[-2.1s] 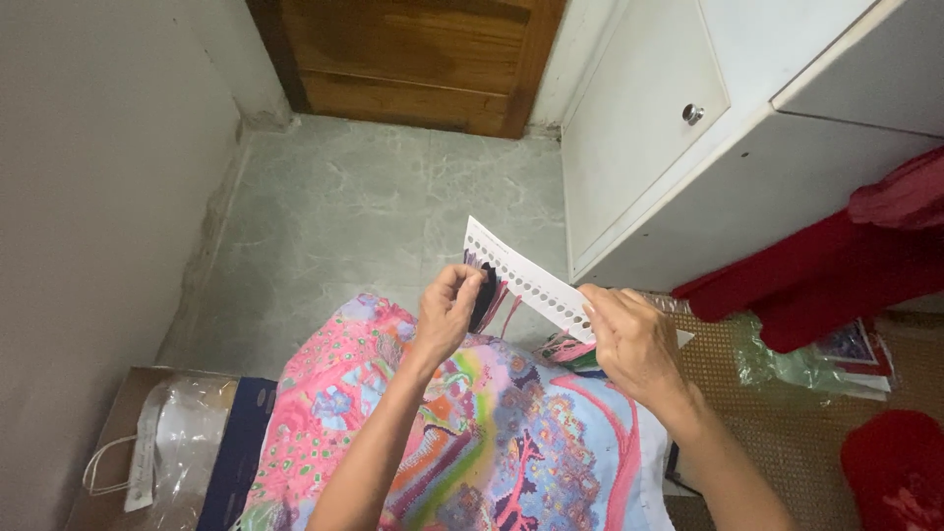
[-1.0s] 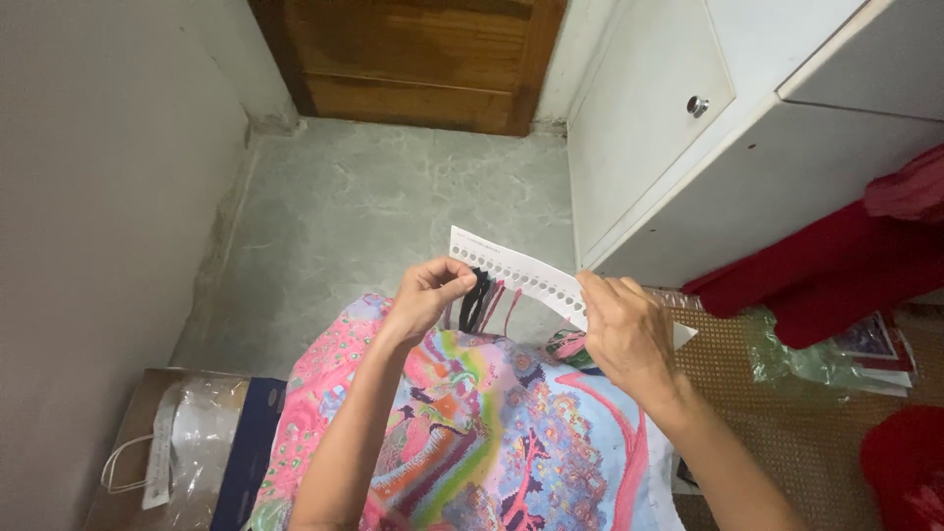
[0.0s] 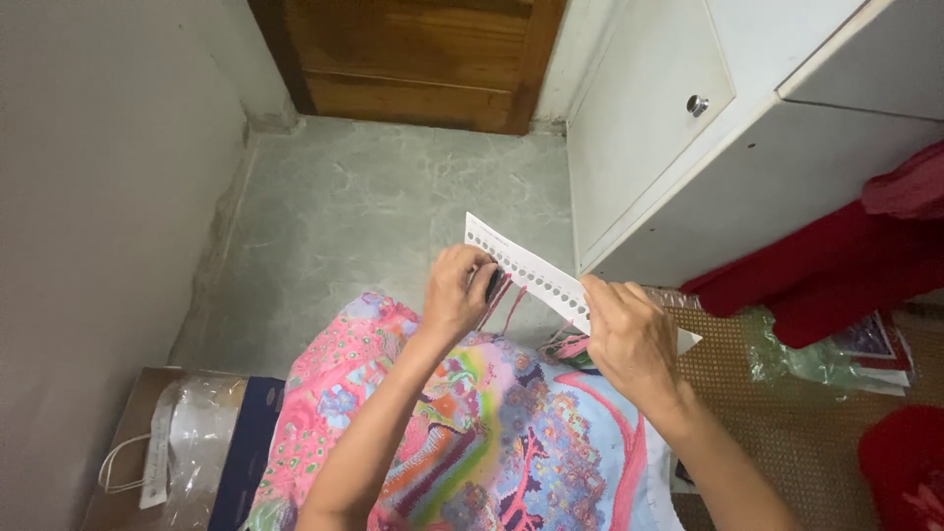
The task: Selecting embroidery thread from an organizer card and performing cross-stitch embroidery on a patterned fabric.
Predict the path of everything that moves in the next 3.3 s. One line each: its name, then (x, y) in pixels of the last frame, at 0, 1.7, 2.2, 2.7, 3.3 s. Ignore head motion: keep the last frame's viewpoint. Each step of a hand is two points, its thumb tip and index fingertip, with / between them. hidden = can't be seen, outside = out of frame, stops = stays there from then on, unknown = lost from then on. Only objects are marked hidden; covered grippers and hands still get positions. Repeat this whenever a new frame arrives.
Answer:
white organizer card with colored threads: (553, 291) (607, 227) (690, 81) (696, 69) (641, 141)
strand of black embroidery thread: hidden hidden hidden (279, 271) (307, 251)
right hand: (591, 293)/(581, 285) (636, 228)/(631, 222) (722, 74)/(726, 69) (732, 62)/(728, 49) (696, 55)/(686, 35)

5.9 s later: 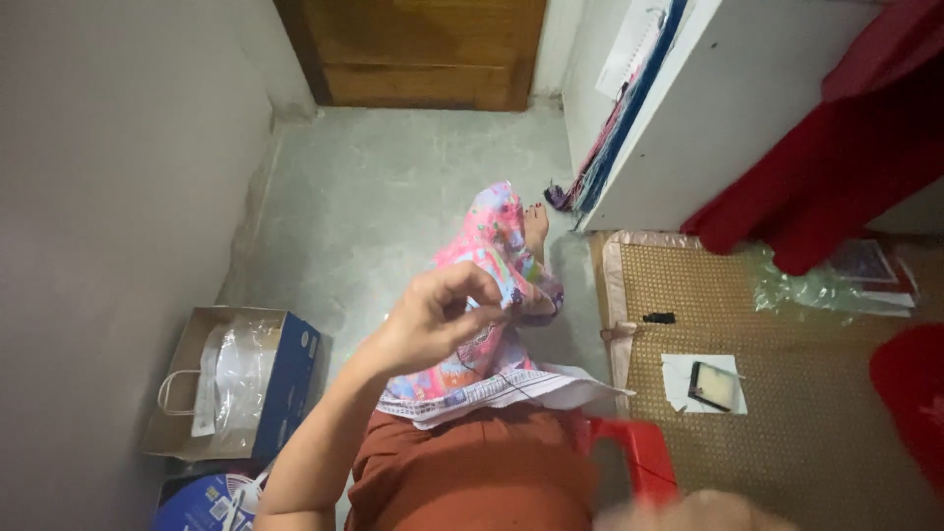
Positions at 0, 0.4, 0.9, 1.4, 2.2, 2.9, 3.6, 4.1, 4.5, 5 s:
strand of black embroidery thread: (568, 381) (492, 360) (478, 358) (472, 364) (486, 376) (490, 380) (492, 382) (486, 375) (464, 361) (464, 361)
left hand: (498, 316)/(499, 302) (479, 329)/(476, 316) (432, 326)/(449, 322) (452, 349)/(463, 339) (483, 390)/(479, 342) (489, 413)/(487, 343) (491, 417)/(490, 351) (484, 404)/(480, 349) (463, 371)/(467, 367) (458, 371)/(461, 372)
right hand: (646, 485)/(629, 434) (510, 338)/(503, 339) (496, 319)/(487, 321) (484, 383)/(480, 379) (495, 364)/(491, 364) (496, 364)/(494, 372) (496, 364)/(494, 371) (498, 361)/(493, 368) (474, 363)/(465, 370) (469, 364)/(465, 371)

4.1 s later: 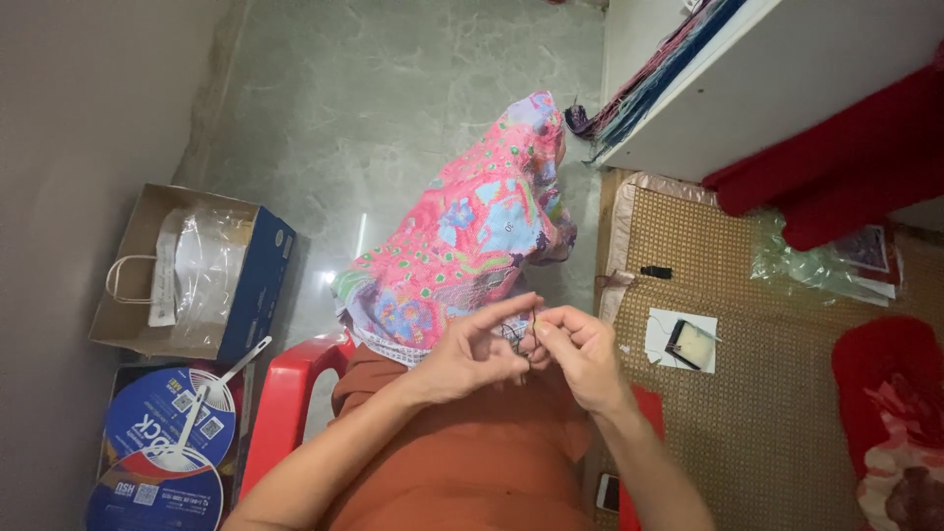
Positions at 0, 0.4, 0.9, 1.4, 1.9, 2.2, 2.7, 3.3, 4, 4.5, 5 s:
strand of black embroidery thread: (524, 336) (512, 322) (513, 322) (517, 330) (517, 333) (512, 332) (509, 334) (514, 338) (498, 337) (495, 333) (502, 318)
left hand: (518, 366)/(522, 307) (510, 333)/(516, 330) (504, 332)/(508, 334) (508, 333)/(509, 339) (494, 308)/(500, 314) (478, 299)/(487, 300) (474, 296)/(479, 298) (493, 313)/(502, 362) (468, 291)/(476, 297) (457, 285)/(464, 292) (451, 277)/(461, 290)
right hand: (539, 323)/(530, 329) (524, 326)/(512, 332) (519, 327)/(512, 334) (531, 327)/(521, 331) (539, 321)/(529, 325) (538, 320)/(529, 325) (542, 324)/(530, 320) (533, 329)/(524, 321) (529, 337)/(517, 334) (535, 337)/(528, 332) (547, 319)/(537, 310)

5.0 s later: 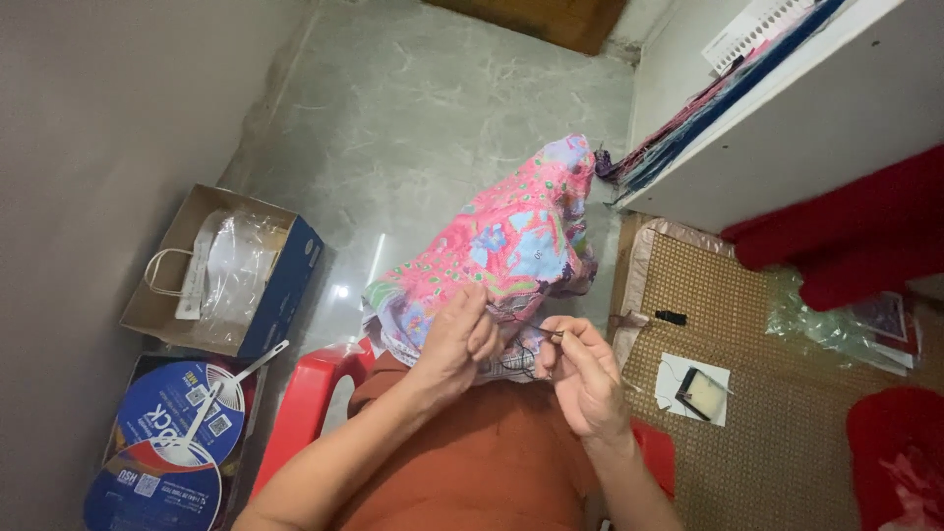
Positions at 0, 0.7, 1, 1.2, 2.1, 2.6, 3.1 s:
strand of black embroidery thread: (524, 333) (519, 332) (510, 320) (514, 322) (524, 326) (523, 328) (519, 333)
left hand: (479, 289)/(486, 302) (519, 289)/(520, 284) (516, 277)/(517, 276) (514, 269)/(515, 272) (528, 266)/(523, 269) (526, 265)/(521, 272) (498, 263)/(493, 261)
right hand: (568, 338)/(559, 329) (532, 279)/(526, 283) (531, 270)/(526, 278) (532, 271)/(528, 278) (536, 276)/(529, 277) (535, 280)/(530, 278) (556, 284)/(553, 269)

